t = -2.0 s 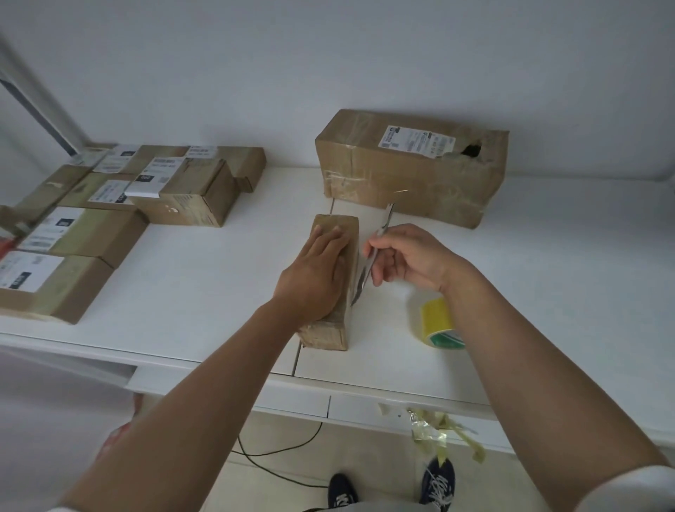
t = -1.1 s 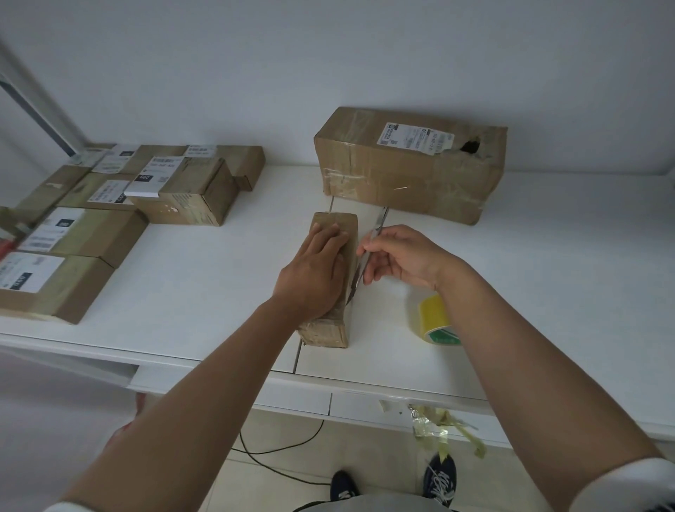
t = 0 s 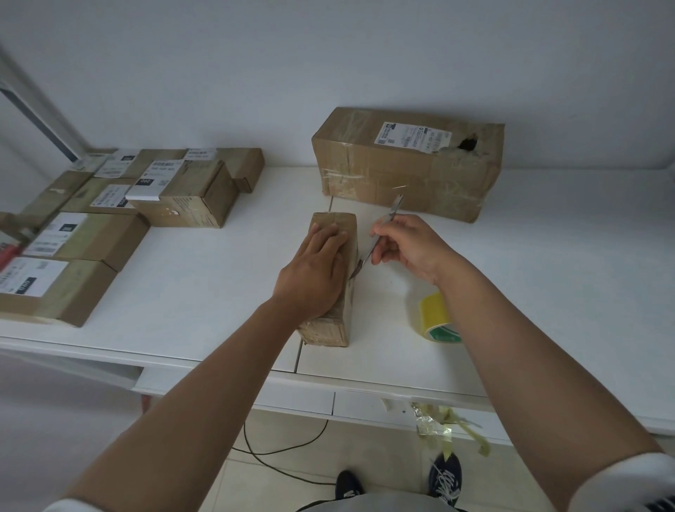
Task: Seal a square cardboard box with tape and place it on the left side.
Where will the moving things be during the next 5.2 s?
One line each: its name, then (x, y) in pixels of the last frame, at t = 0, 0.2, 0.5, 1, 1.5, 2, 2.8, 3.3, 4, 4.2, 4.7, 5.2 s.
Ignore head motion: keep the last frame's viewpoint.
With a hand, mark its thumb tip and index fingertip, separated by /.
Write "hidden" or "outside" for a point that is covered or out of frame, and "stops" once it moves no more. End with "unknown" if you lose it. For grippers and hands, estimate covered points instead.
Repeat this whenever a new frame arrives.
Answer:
small cardboard box with red sticker: (329, 280) (329, 280) (329, 280) (330, 280) (325, 279) (303, 276) (298, 286) (291, 289) (341, 285) (333, 285) (231, 305) (111, 278)
slim metal utility knife: (377, 236) (396, 222) (398, 237) (408, 238) stops
left hand: (341, 249)/(342, 232) (338, 249)/(343, 231) (337, 250)/(344, 230) (342, 252)/(344, 231) (332, 251)/(332, 227) (308, 254)/(301, 220) (324, 293)/(308, 234) (304, 302)/(298, 237) (353, 304)/(311, 257) (339, 311)/(318, 260) (239, 356)/(209, 287) (88, 322)/(137, 295)
right hand: (374, 229)/(370, 237) (396, 213)/(392, 226) (395, 256)/(392, 235) (367, 283)/(364, 291) (387, 287)/(384, 288) (361, 304)/(374, 307) (353, 301)/(380, 292) (323, 275)/(344, 274) (366, 271)/(346, 264) (358, 273)/(338, 265) (242, 284)/(238, 279) (88, 279)/(110, 262)

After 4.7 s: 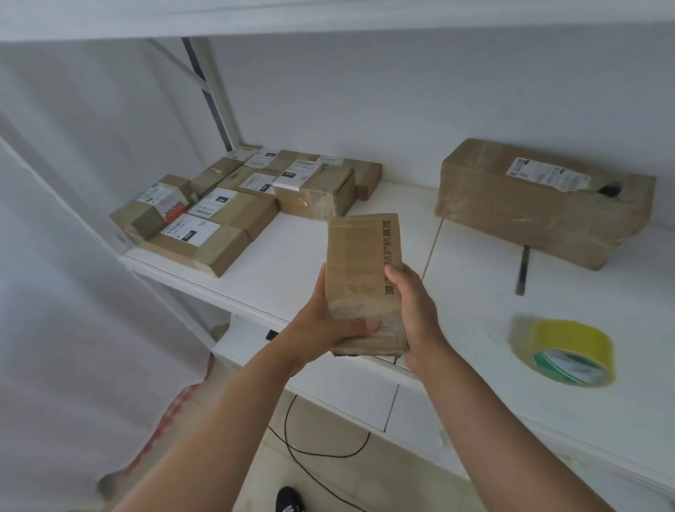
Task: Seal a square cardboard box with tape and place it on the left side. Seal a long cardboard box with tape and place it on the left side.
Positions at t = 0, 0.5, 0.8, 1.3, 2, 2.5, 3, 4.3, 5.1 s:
small cardboard box with red sticker: (366, 285) (272, 241) (297, 235) (273, 229) (295, 223) stops
long cardboard box with a hole: (543, 203) (543, 203) (543, 203) (543, 203) (543, 203) (543, 203) (543, 203) (531, 200) (639, 229)
left hand: (377, 326)/(358, 264) (261, 268)/(286, 260) (270, 262)/(292, 258) (270, 233)/(274, 241) (267, 231)/(274, 224) (270, 230)/(281, 212) (312, 253)/(323, 237) (507, 258)/(521, 253) (603, 278)/(609, 278)
right hand: (387, 268)/(378, 264) (274, 235)/(282, 227) (298, 225)/(309, 230) (290, 235)/(316, 237) (328, 224)/(326, 230) (315, 220)/(321, 230) (354, 234)/(377, 229) (575, 221)/(597, 192) (672, 251)/outside

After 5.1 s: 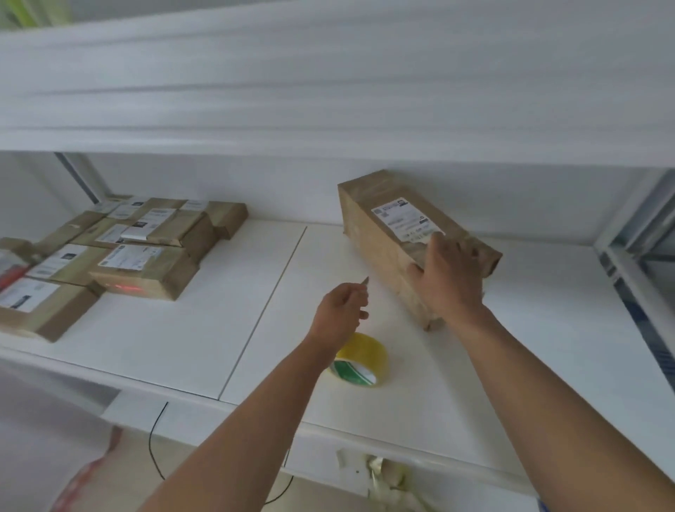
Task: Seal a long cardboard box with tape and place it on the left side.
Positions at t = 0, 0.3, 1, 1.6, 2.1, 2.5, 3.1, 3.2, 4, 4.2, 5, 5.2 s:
long cardboard box with a hole: (415, 243) (301, 211) (186, 280) (221, 336) (224, 326) (352, 307) stops
yellow tape roll: (359, 360) (359, 360) (355, 366) (343, 352) (350, 351) (342, 346) (344, 353) (352, 349) (319, 330) (296, 354) (419, 352) (435, 353)
left hand: (361, 291)/(369, 290) (307, 236)/(310, 239) (203, 302)/(198, 300) (214, 337)/(222, 335) (208, 322)/(187, 286) (308, 325)/(312, 323) (289, 331)/(290, 335) (289, 326)/(291, 328) (210, 327)/(223, 317) (187, 339)/(192, 341) (322, 315)/(325, 317) (340, 311)/(341, 313)
right hand: (415, 261)/(436, 248) (321, 274)/(343, 260) (314, 347)/(337, 345) (316, 343)/(334, 345) (332, 335)/(343, 339) (330, 337)/(345, 340) (328, 342)/(348, 344) (340, 339)/(365, 345) (295, 293)/(313, 313) (273, 316)/(280, 326) (395, 315)/(377, 302) (411, 315)/(394, 312)

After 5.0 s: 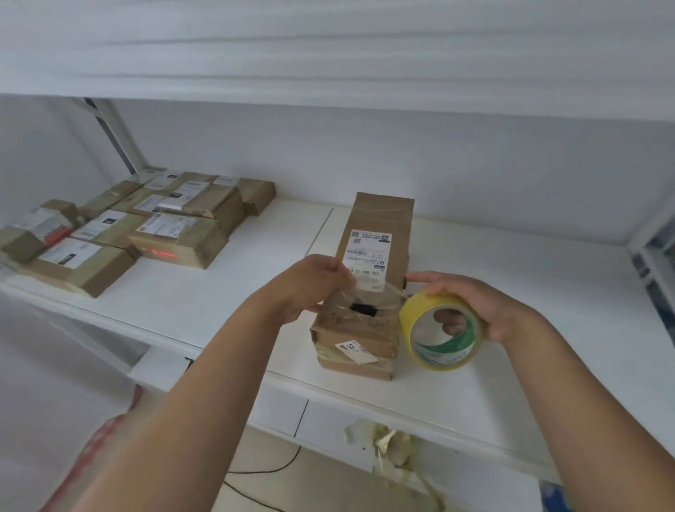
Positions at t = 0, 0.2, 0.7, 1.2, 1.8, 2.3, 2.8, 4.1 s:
yellow tape roll: (441, 330) (458, 332) (468, 293) (462, 298) (468, 293) (475, 308) (474, 317) (465, 308)
left hand: (351, 286)/(354, 288) (368, 284)/(370, 285) (363, 261)/(366, 264) (351, 261)/(358, 264) (346, 263)/(354, 267) (351, 272)/(346, 268) (352, 275)/(345, 264) (352, 289)/(350, 275)
right hand: (423, 291)/(403, 279) (438, 292)/(419, 290) (448, 257)/(465, 283) (462, 310)/(463, 258) (456, 281)/(452, 254) (441, 304)/(444, 280) (436, 312)/(436, 287) (429, 306)/(432, 279)

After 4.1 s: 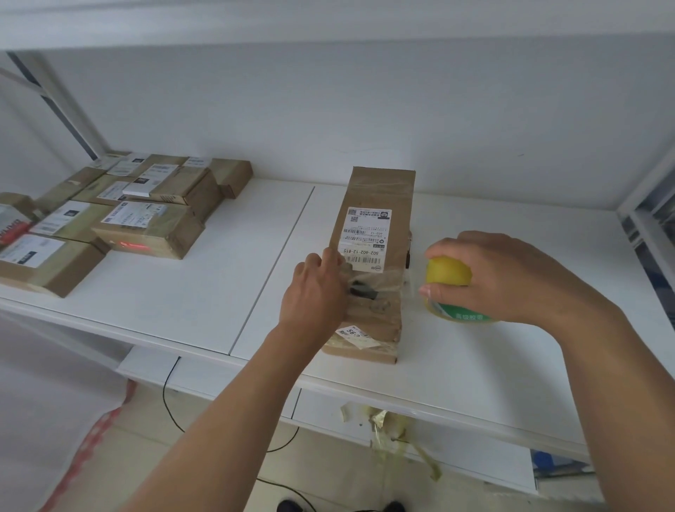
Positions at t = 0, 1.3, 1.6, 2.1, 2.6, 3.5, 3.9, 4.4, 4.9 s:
yellow tape roll: (458, 289) (459, 303) (458, 302) (458, 301) (459, 300) (461, 301) (457, 311) (452, 311) (446, 314)
left hand: (337, 274)/(334, 258) (353, 277)/(345, 264) (394, 321)/(379, 279) (377, 321)/(375, 304) (386, 310)/(369, 288) (408, 319)/(395, 284) (405, 325)/(392, 298) (405, 324)/(394, 298) (415, 260)/(399, 228)
right hand: (420, 289)/(422, 259) (426, 302)/(429, 276) (426, 301)/(431, 276) (425, 301)/(429, 273) (426, 300)/(430, 273) (429, 299)/(433, 271) (428, 313)/(430, 282) (426, 316)/(426, 278) (428, 319)/(424, 275)

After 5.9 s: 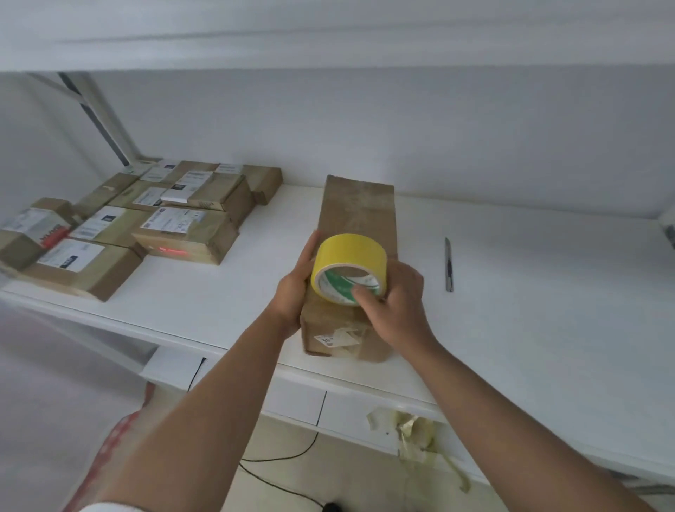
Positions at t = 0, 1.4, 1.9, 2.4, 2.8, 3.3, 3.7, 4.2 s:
yellow tape roll: (349, 269) (371, 276) (380, 274) (394, 276) (409, 278) (402, 279) (437, 288) (437, 294)
left hand: (323, 253)/(328, 238) (358, 326)/(329, 255) (377, 330)/(350, 250) (384, 328)/(363, 251) (384, 333)/(367, 256) (403, 329)/(370, 249) (407, 325)/(375, 252) (409, 333)/(390, 261)
right hand: (355, 288)/(365, 286) (382, 282)/(394, 271) (376, 287)/(388, 273) (386, 288)/(393, 279) (419, 279)/(417, 263) (403, 284)/(401, 279) (433, 294)/(426, 292) (431, 299)/(431, 296)

